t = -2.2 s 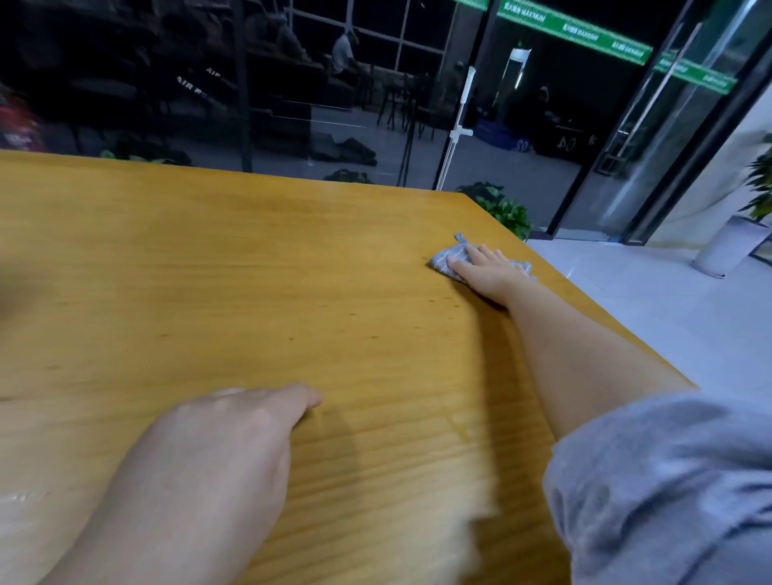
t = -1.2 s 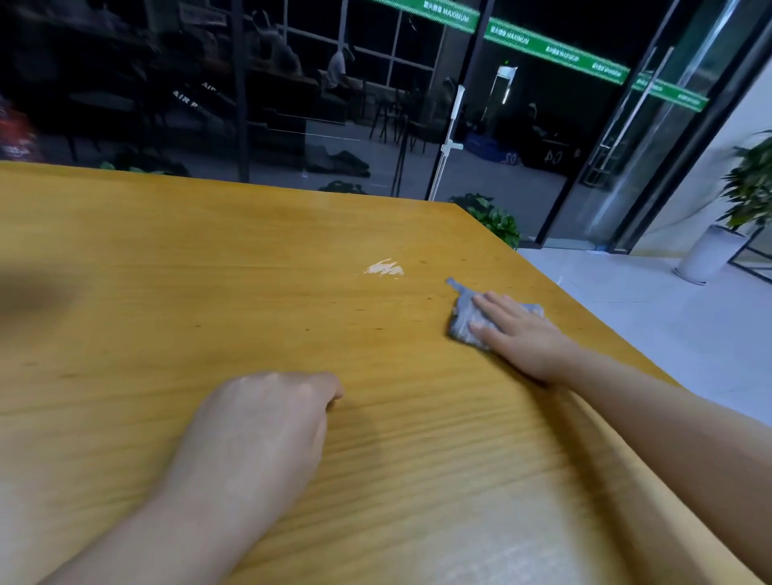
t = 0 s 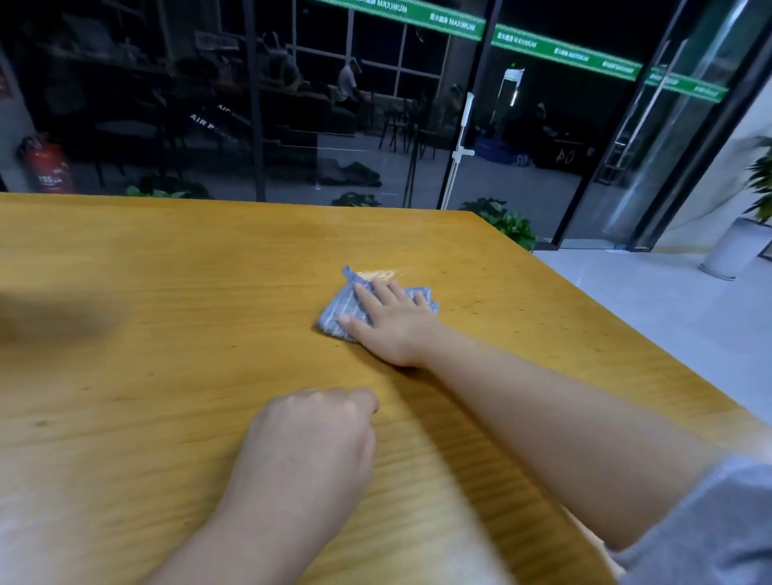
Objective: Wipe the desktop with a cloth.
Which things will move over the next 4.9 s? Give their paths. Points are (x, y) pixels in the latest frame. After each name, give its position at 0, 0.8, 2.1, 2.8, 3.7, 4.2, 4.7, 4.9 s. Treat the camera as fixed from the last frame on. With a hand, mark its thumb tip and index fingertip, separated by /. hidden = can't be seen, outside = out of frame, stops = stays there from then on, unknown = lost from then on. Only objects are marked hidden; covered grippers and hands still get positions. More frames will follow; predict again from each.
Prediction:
grey striped cloth: (368, 310) (485, 295) (302, 305) (389, 443) (430, 312) (362, 327) (302, 451) (427, 443)
left hand: (357, 449)/(356, 449) (363, 405)/(381, 406) (342, 389)/(349, 343) (269, 422)/(284, 378) (250, 451)/(273, 454) (237, 457)/(265, 466) (239, 487)/(255, 467) (241, 479)/(273, 477)
right hand: (340, 315)/(356, 282) (461, 291)/(478, 275) (289, 342)/(283, 291) (367, 476)/(354, 397) (404, 313)/(425, 293) (333, 330)/(356, 300) (282, 479)/(273, 401) (425, 469)/(394, 404)

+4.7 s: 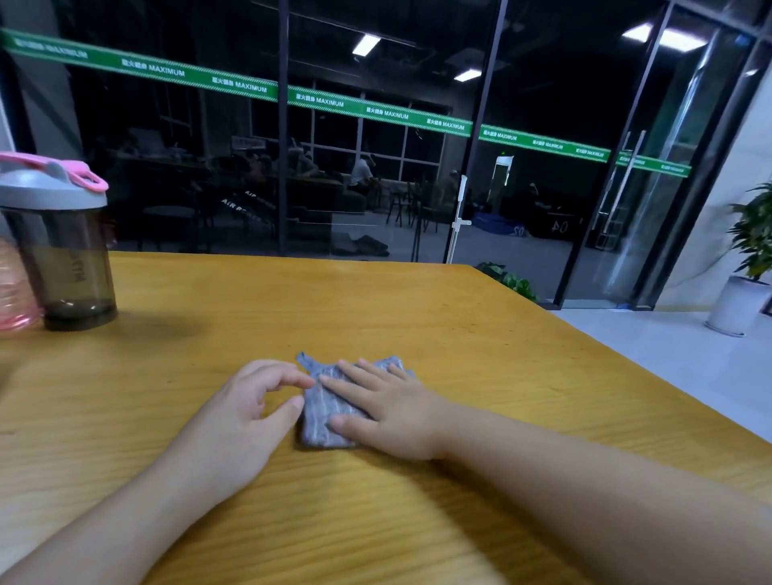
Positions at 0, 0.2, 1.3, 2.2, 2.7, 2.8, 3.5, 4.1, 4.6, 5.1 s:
grey striped cloth: (344, 404) (434, 402) (341, 334) (420, 321) (363, 317) (352, 317) (303, 341) (353, 454) (488, 395) (437, 350)
left hand: (315, 393)/(323, 386) (311, 400)/(334, 393) (273, 369)/(292, 351) (265, 365)/(285, 350) (268, 369)/(288, 352) (265, 368)/(283, 347) (228, 364)/(246, 334) (351, 430)/(370, 381) (383, 455)/(400, 396) (357, 404)/(374, 354)
right hand: (332, 417)/(323, 373) (433, 416)/(409, 378) (317, 335)/(332, 317) (402, 318)/(421, 310) (341, 314)/(360, 303) (331, 314)/(350, 303) (283, 344)/(290, 322) (340, 475)/(312, 421) (483, 409)/(460, 372) (420, 352)/(419, 333)

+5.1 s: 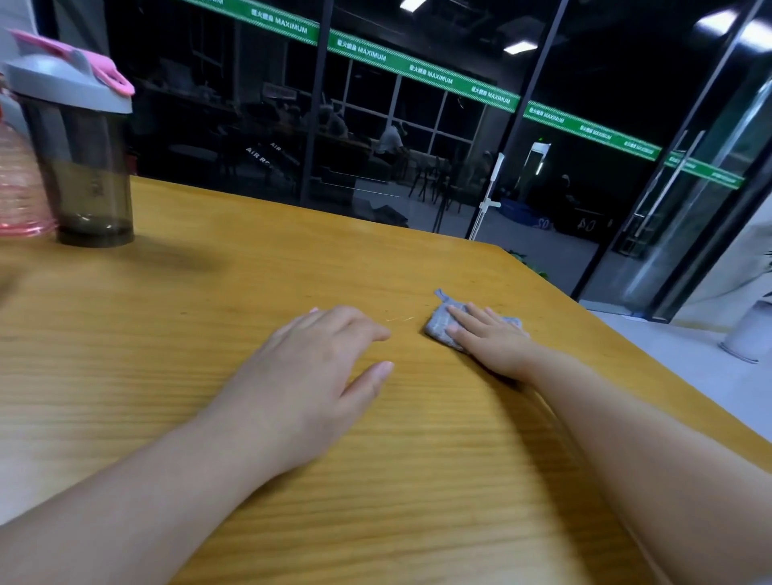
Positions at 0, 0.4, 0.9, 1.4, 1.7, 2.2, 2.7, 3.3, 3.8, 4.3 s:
grey striped cloth: (464, 324) (396, 313) (389, 366) (577, 429) (633, 401) (535, 474) (667, 461) (485, 399) (333, 426) (318, 339)
left hand: (396, 363)/(410, 314) (393, 373)/(407, 324) (393, 369)/(402, 347) (420, 402)/(418, 370) (445, 407)/(448, 367) (533, 480)/(515, 444) (545, 498)/(506, 429) (513, 458)/(492, 421) (331, 341)/(353, 305) (299, 352)/(312, 305)
right hand: (447, 324)/(446, 305) (375, 321)/(375, 295) (356, 382)/(343, 336) (570, 442)/(537, 392) (603, 386)/(616, 373) (523, 495)/(501, 424) (648, 456)/(642, 417) (437, 412)/(458, 365) (195, 521)/(198, 400) (284, 355)/(295, 317)

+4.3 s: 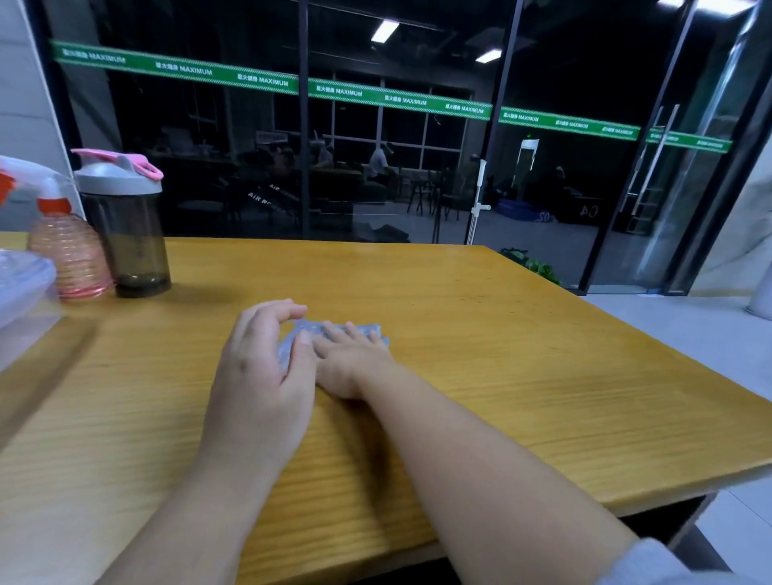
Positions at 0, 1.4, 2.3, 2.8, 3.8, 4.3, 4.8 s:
grey striped cloth: (323, 340) (423, 384) (631, 378) (711, 432) (717, 414) (726, 417) (747, 402)
left hand: (301, 335)/(308, 306) (358, 370)/(361, 366) (393, 369)/(410, 368) (632, 422)/(625, 393) (599, 399)/(651, 400) (634, 405)/(659, 414) (627, 397)/(650, 403)
right hand: (298, 354)/(304, 327) (388, 381)/(388, 349) (595, 368)/(597, 352) (621, 399)/(595, 380) (685, 424)/(653, 388) (732, 398)/(709, 384) (690, 391)/(666, 385)

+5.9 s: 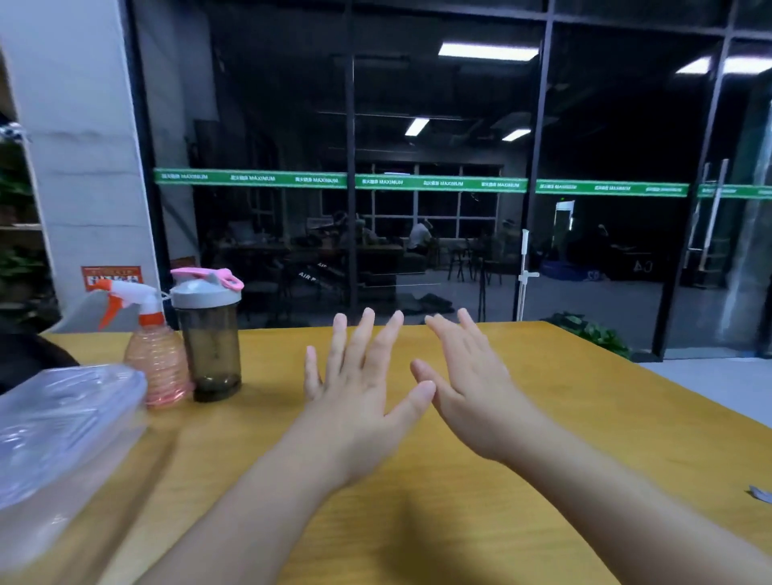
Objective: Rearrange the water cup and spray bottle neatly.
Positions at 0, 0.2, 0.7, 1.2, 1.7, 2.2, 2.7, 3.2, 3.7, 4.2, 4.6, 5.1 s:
dark shaker cup with grey and pink lid: (210, 338) (210, 338) (210, 338) (210, 338) (214, 336) (224, 336) (301, 313) (332, 324) (383, 313) (480, 335) (537, 344) (534, 351)
pink spray bottle: (154, 350) (154, 350) (154, 350) (154, 350) (154, 350) (154, 350) (154, 350) (158, 327) (220, 297) (370, 306) (455, 328) (521, 363)
left hand: (426, 378)/(398, 303) (343, 355)/(312, 287) (206, 365)/(159, 313) (189, 385)/(152, 335) (174, 419)/(180, 357) (194, 400)/(179, 342) (187, 314)/(166, 267) (143, 310)/(155, 293) (207, 286)/(224, 276) (366, 279)/(364, 275) (457, 291)/(458, 286) (540, 308)/(546, 305)
right hand: (412, 356)/(424, 307) (356, 354)/(370, 301) (238, 349)/(261, 298) (172, 338)/(210, 254) (164, 320)/(196, 257) (202, 329)/(201, 272) (298, 331)/(274, 269) (351, 353)/(317, 303) (399, 349)/(372, 290) (464, 324)/(462, 274) (520, 327)/(517, 274) (521, 328)/(517, 274)

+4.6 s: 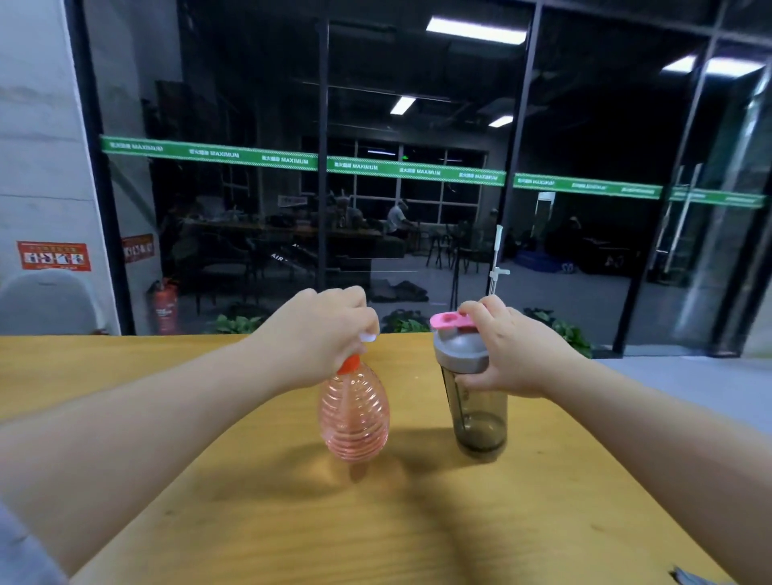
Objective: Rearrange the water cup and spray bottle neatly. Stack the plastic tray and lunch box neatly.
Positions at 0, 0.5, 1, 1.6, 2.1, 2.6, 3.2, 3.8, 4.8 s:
dark shaker cup with grey and pink lid: (473, 386) (470, 395) (480, 378) (466, 369) (478, 358) (463, 337) (470, 368) stops
pink spray bottle: (353, 398) (431, 440) (450, 457) (450, 448) (468, 446) (498, 440) stops
left hand: (374, 337)/(379, 328) (464, 366)/(475, 358) (503, 386)/(496, 363) (448, 392)/(432, 380) (476, 385)/(454, 380) (510, 379)/(490, 368) (486, 393)/(472, 328) (255, 482)/(226, 399) outside
right hand: (450, 375)/(454, 309) (449, 379)/(453, 310) (482, 323)/(466, 301) (471, 318)/(445, 303) (492, 311)/(451, 302) (483, 318)/(468, 294) (501, 295)/(481, 275) (292, 433)/(307, 364) (165, 568)/(180, 491)

